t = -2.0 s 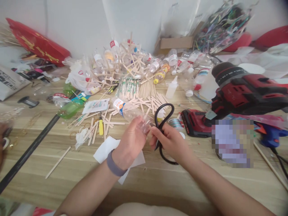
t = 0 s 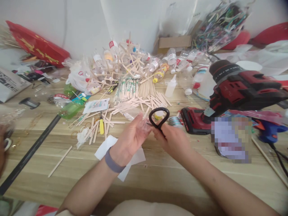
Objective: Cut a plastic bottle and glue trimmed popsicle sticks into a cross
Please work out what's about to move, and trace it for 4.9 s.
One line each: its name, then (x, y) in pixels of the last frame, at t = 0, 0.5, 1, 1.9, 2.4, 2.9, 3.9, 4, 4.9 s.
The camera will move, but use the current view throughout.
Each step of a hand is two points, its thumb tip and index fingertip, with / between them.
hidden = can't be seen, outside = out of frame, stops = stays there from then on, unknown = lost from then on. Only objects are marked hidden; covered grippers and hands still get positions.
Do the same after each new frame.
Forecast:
clear plastic bottle with blue and white label: (136, 120) (137, 119) (137, 119) (137, 117) (136, 118) hidden hidden (132, 113) (133, 112)
black-handled scissors: (159, 124) (160, 135) (160, 124) (161, 126) (159, 129) (159, 134) (156, 138) (157, 138) (155, 129)
left hand: (144, 113)/(148, 113) (143, 112)/(158, 129) (145, 115)/(150, 115) (141, 112)/(148, 116) (140, 112)/(154, 120) unknown
right hand: (154, 127)/(152, 127) (149, 127)/(152, 146) (155, 127)/(153, 126) (152, 128)/(154, 128) (148, 131)/(147, 135) (146, 130)/(151, 145) (145, 132)/(148, 151) (146, 131)/(148, 152) (148, 130)/(152, 128)

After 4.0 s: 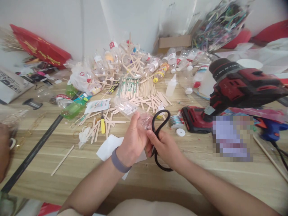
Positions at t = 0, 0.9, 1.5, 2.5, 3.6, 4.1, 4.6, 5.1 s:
clear plastic bottle with blue and white label: (133, 112) (134, 111) (132, 111) (132, 111) (131, 110) (131, 107) (135, 120) (131, 139)
black-handled scissors: (158, 137) (156, 127) (159, 131) (161, 123) (163, 134) (166, 144) (164, 134) (168, 137)
left hand: (140, 110)/(155, 117) (140, 111)/(145, 114) (139, 111)/(149, 114) (137, 114)/(140, 113) (133, 108)/(137, 109) (139, 114)/(136, 112) (141, 128)/(139, 121) (129, 149)/(133, 141)
right hand: (147, 130)/(149, 150) (149, 129)/(152, 127) (148, 130)/(152, 146) (153, 124)/(158, 127) (152, 121)/(158, 135) (158, 138)/(163, 142) (164, 135)/(167, 138) (166, 135)/(170, 138)

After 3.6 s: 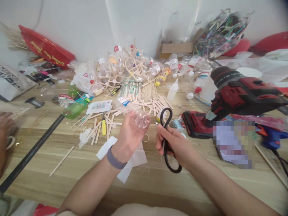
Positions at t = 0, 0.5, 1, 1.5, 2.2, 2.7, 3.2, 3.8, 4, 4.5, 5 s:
clear plastic bottle with blue and white label: (133, 112) (133, 109) (137, 123) (132, 142) (125, 131) (134, 126) (135, 134) (136, 127) (135, 128) (140, 124) (132, 107)
black-handled scissors: (165, 138) (167, 148) (165, 138) (169, 140) (171, 145) (170, 145) (170, 144) stops
white paper sheets: (122, 160) (122, 160) (122, 160) (122, 160) (122, 160) (122, 160) (103, 148) (97, 151) stops
left hand: (136, 111)/(139, 112) (141, 117)/(139, 115) (143, 131)/(141, 124) (131, 151)/(134, 144) (127, 141)/(125, 135) (134, 134)/(126, 126) (109, 151)/(110, 143) (139, 147)/(142, 133) (132, 132)/(135, 126) (141, 138)/(145, 126) (137, 116)/(140, 114)
right hand: (154, 124)/(160, 138) (159, 141)/(164, 146) (165, 139)/(168, 142) (167, 139)/(171, 142) (168, 141)/(172, 143) (165, 141)/(170, 142) stops

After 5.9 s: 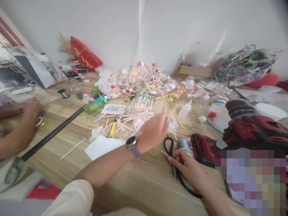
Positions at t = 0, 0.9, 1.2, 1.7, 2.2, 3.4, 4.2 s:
wooden popsicle stick with a hole: hidden (134, 138) (133, 134) (145, 144) (153, 165) (160, 170) (162, 171)
left hand: (166, 119)/(164, 123) (137, 133)/(137, 138) (136, 131)/(135, 135) (148, 141)/(149, 146) (148, 156)/(151, 155) (145, 169)/(150, 172) (151, 175)/(154, 171)

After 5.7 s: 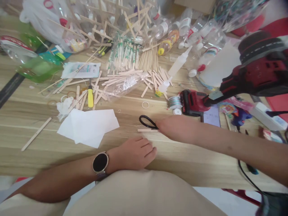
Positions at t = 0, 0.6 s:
left hand: (152, 152)/(155, 151) (148, 145)/(148, 142)
right hand: (165, 128)/(160, 131) (158, 129)/(161, 130)

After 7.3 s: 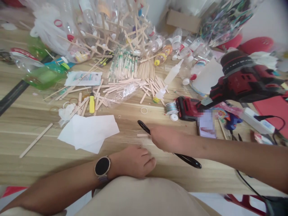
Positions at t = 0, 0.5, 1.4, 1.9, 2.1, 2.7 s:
black-handled scissors: (148, 131) (160, 148) (162, 135) (160, 147) (160, 139) (159, 149)
left hand: (152, 161)/(149, 162) (139, 122)/(140, 128) (150, 133)/(143, 146) stops
right hand: (153, 138)/(156, 143) (165, 137)/(161, 140) (152, 138)/(154, 148) (153, 136)/(151, 144) (149, 136)/(150, 151) (153, 136)/(150, 142)

